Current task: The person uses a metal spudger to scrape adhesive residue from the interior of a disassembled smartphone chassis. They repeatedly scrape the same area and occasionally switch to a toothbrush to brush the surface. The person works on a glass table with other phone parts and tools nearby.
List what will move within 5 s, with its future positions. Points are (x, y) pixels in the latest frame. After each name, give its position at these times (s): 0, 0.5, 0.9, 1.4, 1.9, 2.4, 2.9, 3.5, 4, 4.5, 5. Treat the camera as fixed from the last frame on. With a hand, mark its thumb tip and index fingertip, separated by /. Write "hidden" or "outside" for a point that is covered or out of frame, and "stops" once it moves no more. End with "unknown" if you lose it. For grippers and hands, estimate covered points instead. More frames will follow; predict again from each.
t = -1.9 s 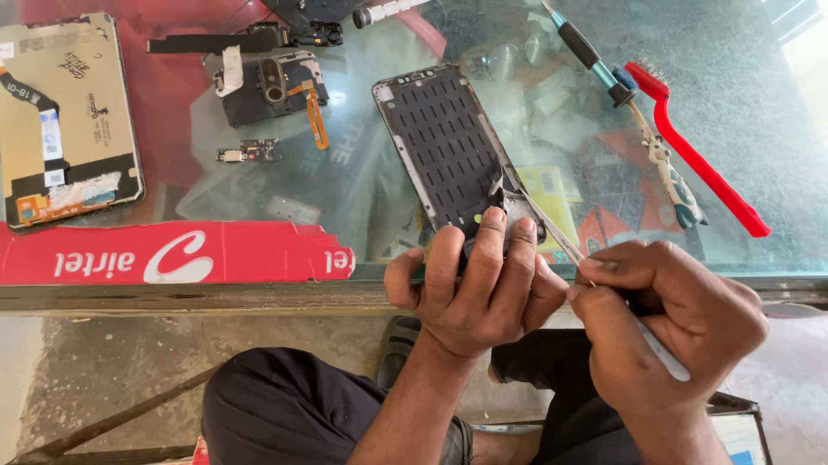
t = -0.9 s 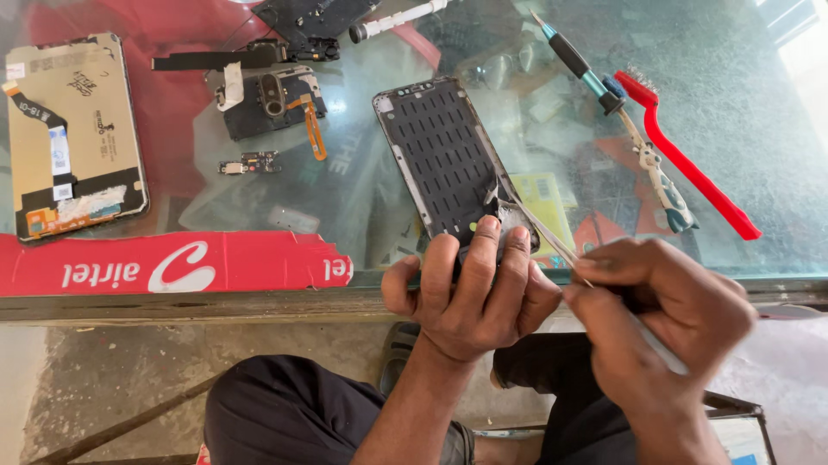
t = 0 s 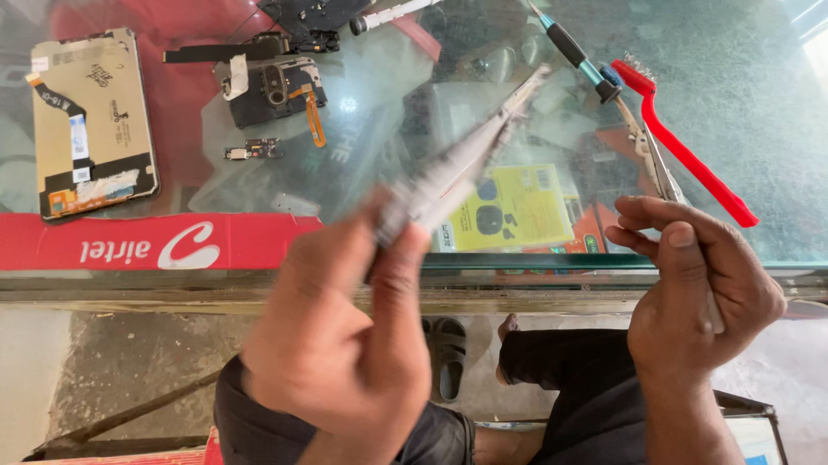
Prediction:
black smartphone chassis: (459, 158) (444, 171) (292, 113) (174, 125) (446, 176) (456, 159) (456, 159) (473, 160) (492, 201) (428, 193) (428, 193)
thin metal spudger: (681, 226) (675, 220) (544, 202) (314, 273) (701, 341) (611, 145) (635, 171) (635, 191) (614, 193) (536, 158) (533, 168)
left hand: (404, 240)/(374, 198) (355, 143)/(320, 99) (158, 188)/(105, 155) (140, 280)/(128, 247) (461, 256)/(472, 239) (424, 205)/(431, 187) (381, 235)/(370, 214) (455, 242)/(419, 209) (410, 236)/(364, 187) (461, 281)/(423, 227) (465, 277)/(429, 224)
right hand: (684, 224)/(653, 213) (670, 220)/(646, 204) (499, 210)/(533, 143) (384, 335)/(357, 253) (756, 389)/(682, 317) (613, 152)/(583, 134) (620, 168)/(626, 178) (608, 187)/(590, 170) (571, 163)/(554, 142) (461, 173)/(471, 165) (453, 179)/(454, 168)

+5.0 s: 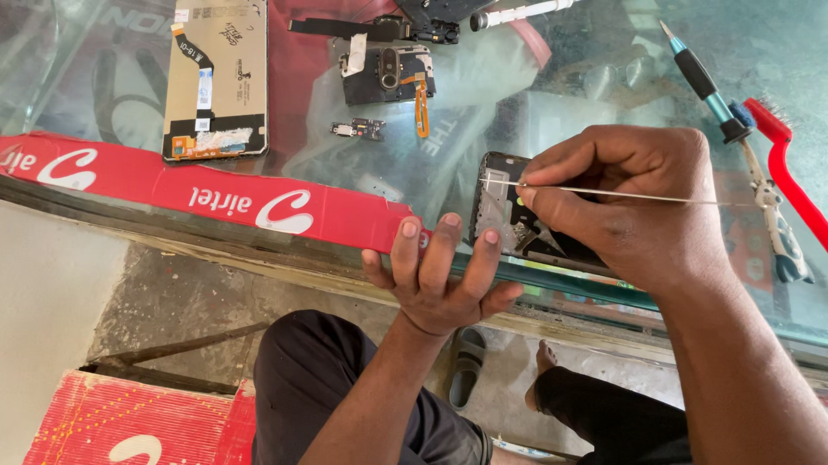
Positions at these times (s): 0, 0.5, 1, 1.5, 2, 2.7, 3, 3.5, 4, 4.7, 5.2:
black smartphone chassis: (533, 230) (533, 230) (533, 230) (533, 230) (533, 230) (533, 230) (533, 230) (533, 230) (509, 195) (501, 184) (501, 184)
thin metal spudger: (624, 195) (634, 181) (631, 204) (636, 203) (637, 196) (637, 216) (629, 209) (644, 223) (643, 209) (646, 204) (642, 198)
right hand: (533, 191)/(537, 180) (539, 184)/(547, 178) (536, 199)/(539, 189) (534, 213)/(542, 205) (538, 202)/(547, 198) (539, 214)/(546, 206) (530, 217)/(539, 211) (538, 214)/(536, 205) (528, 207)/(524, 189) (526, 222)/(532, 220) (518, 216)/(527, 212)

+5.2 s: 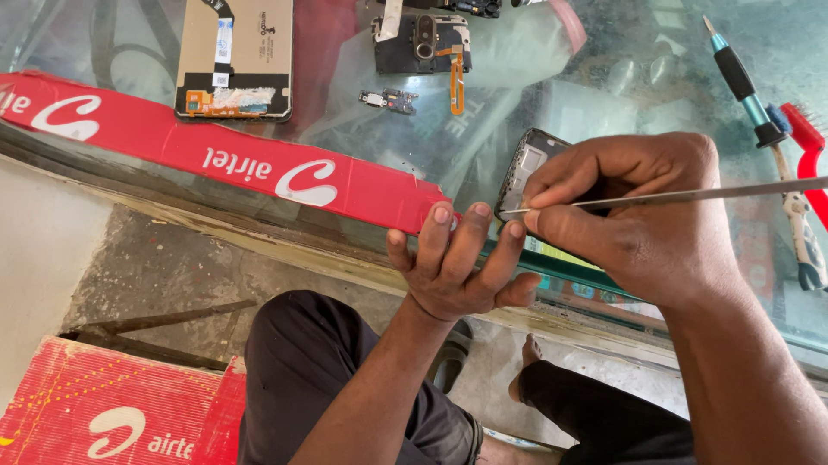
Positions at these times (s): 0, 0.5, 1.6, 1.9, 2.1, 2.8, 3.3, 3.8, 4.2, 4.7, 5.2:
thin metal spudger: (666, 198) (665, 193) (668, 189) (670, 175) (674, 174) (669, 186) (667, 196) (666, 194) (665, 196) (662, 200) (663, 204)
right hand: (535, 207)/(545, 203) (535, 205)/(542, 201) (535, 199)/(542, 199) (545, 178)/(550, 179) (551, 172)/(556, 173) (545, 201)/(549, 198) (532, 212)/(544, 215) (532, 205)/(537, 204) (533, 196)/(539, 193) (533, 211)/(539, 209) (534, 212)/(545, 210)

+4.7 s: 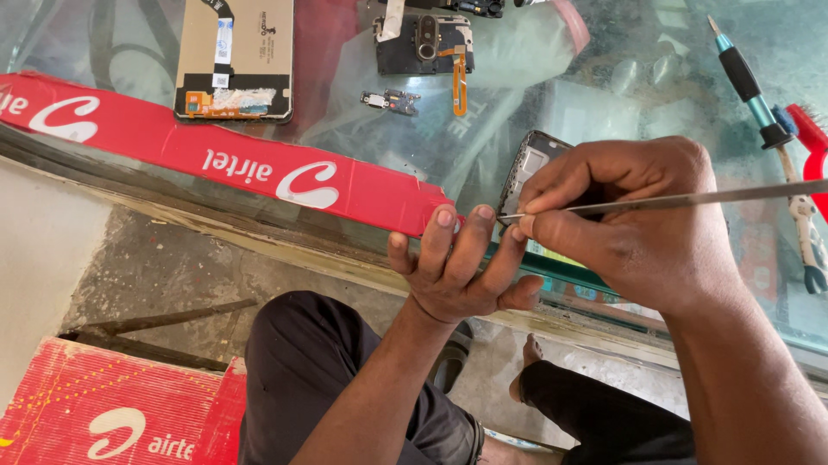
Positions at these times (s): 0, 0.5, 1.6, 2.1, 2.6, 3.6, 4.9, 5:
thin metal spudger: (666, 201) (667, 206) (667, 193) (666, 187) (669, 189) (667, 179) (672, 189) (673, 192)
right hand: (535, 212)/(541, 210) (536, 213)/(547, 212) (537, 211)/(542, 208) (538, 199)/(546, 199) (536, 189)/(544, 189) (536, 190)/(544, 190) (560, 166)/(542, 167) (548, 182)/(547, 162)

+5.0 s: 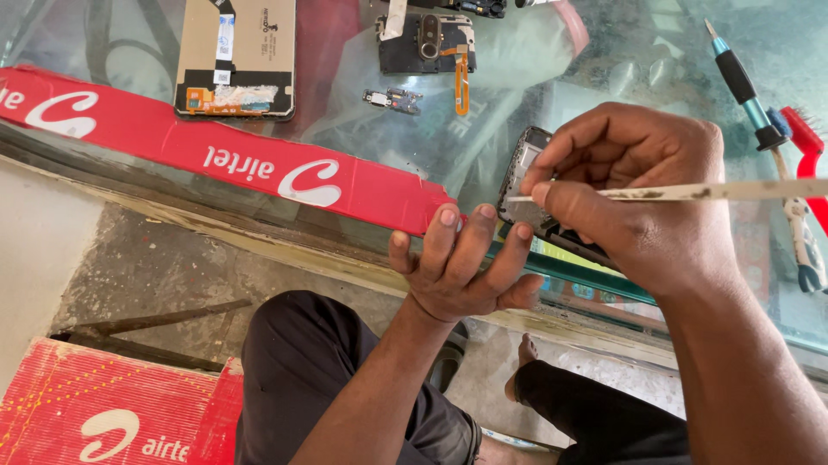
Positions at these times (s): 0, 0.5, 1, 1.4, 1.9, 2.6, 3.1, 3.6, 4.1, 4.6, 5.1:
thin metal spudger: (670, 192) (667, 186) (664, 197) (667, 189) (665, 208) (667, 185) (668, 172) (671, 186) (664, 207) (664, 194) (660, 201)
right hand: (547, 182)/(546, 162) (530, 190)/(543, 184) (529, 193)/(543, 192) (531, 186)/(542, 183) (527, 207)/(539, 207) (532, 184)/(539, 185) (531, 178)/(542, 179) (528, 191)/(538, 194) (526, 202)/(533, 202) (527, 195)/(542, 199) (523, 196)/(536, 197)

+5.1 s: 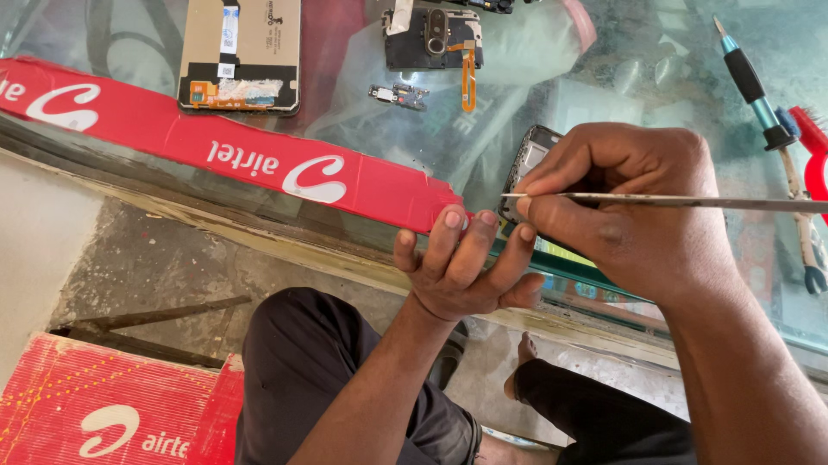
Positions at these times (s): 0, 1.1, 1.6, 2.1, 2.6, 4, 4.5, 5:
thin metal spudger: (666, 200) (665, 200) (664, 200) (664, 199) (665, 195) (677, 180) (673, 173) (666, 183)
right hand: (527, 194)/(541, 196) (530, 209)/(544, 211) (531, 213)/(544, 215) (534, 211)/(547, 213) (526, 199)/(533, 201) (526, 212)/(534, 205) (522, 193)/(536, 195) (527, 209)/(535, 202)

